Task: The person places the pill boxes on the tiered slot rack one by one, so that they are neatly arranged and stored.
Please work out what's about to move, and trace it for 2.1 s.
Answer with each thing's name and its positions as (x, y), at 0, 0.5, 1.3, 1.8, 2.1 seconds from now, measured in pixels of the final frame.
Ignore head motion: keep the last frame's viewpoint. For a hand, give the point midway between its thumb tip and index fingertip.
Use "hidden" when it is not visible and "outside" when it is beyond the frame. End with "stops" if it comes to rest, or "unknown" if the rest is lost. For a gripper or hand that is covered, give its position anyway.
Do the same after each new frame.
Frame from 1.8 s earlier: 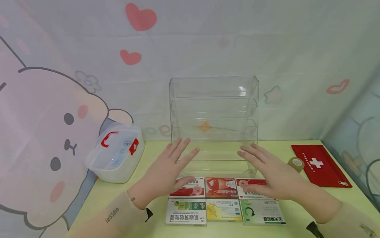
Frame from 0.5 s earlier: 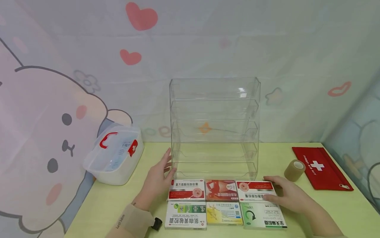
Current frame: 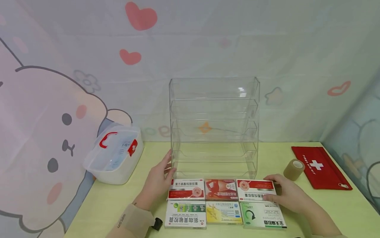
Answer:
red and white pill box: (256, 190) (257, 192) (258, 176) (242, 135) (229, 110)
right hand: (258, 184) (260, 180) (263, 166) (250, 130) (237, 108)

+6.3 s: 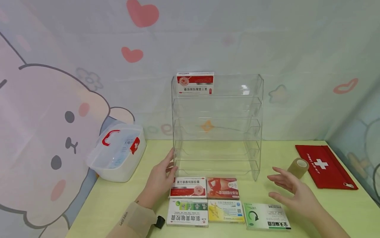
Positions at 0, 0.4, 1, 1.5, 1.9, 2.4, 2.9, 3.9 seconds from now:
green and white pill box with circular arrow: (267, 216) (267, 216) (266, 214) (268, 208) (269, 205) (275, 184) (271, 139) (251, 71)
right hand: (263, 176) (262, 196) (261, 205) (264, 200) (266, 193) (275, 174) (274, 134) (249, 70)

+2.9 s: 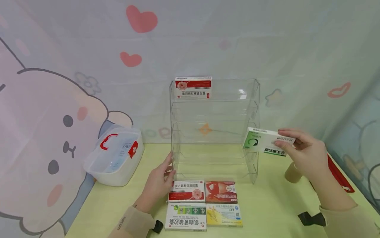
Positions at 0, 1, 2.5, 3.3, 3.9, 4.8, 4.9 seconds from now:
green and white pill box with circular arrow: (268, 142) (247, 76) (236, 86) (234, 89) stops
right hand: (271, 137) (246, 75) (235, 81) (235, 84) (238, 96) (230, 157) (229, 160)

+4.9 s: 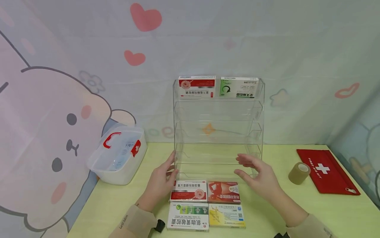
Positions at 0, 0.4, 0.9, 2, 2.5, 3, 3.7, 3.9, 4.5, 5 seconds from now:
orange-red pill box: (224, 192) (224, 192) (224, 192) (223, 193) (224, 194) (225, 193) (227, 180) (228, 167) (219, 121) (210, 102)
right hand: (232, 161) (229, 173) (229, 182) (227, 186) (227, 188) (228, 185) (232, 173) (234, 162) (227, 119) (217, 102)

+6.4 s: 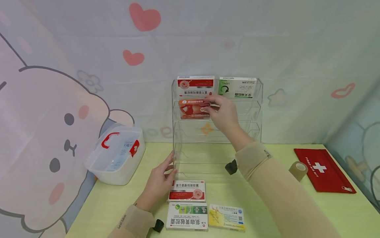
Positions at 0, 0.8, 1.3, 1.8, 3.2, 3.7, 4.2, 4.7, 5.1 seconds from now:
yellow and white pill box: (226, 218) (226, 218) (226, 218) (226, 218) (226, 215) (228, 211) (227, 208) (228, 205) (231, 195)
right hand: (202, 105) (214, 121) (223, 162) (225, 175) (226, 207) (227, 206) (227, 204) (231, 196) (233, 188)

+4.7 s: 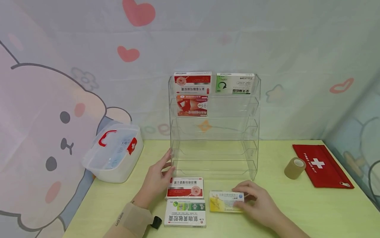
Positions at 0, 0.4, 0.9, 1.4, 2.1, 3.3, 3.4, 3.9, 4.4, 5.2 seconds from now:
yellow and white pill box: (226, 202) (229, 192) (238, 148) (241, 109) (234, 95) (230, 106) stops
right hand: (229, 193) (231, 185) (242, 146) (245, 109) (236, 94) (233, 106) (233, 106) (233, 102) (219, 121) (197, 172)

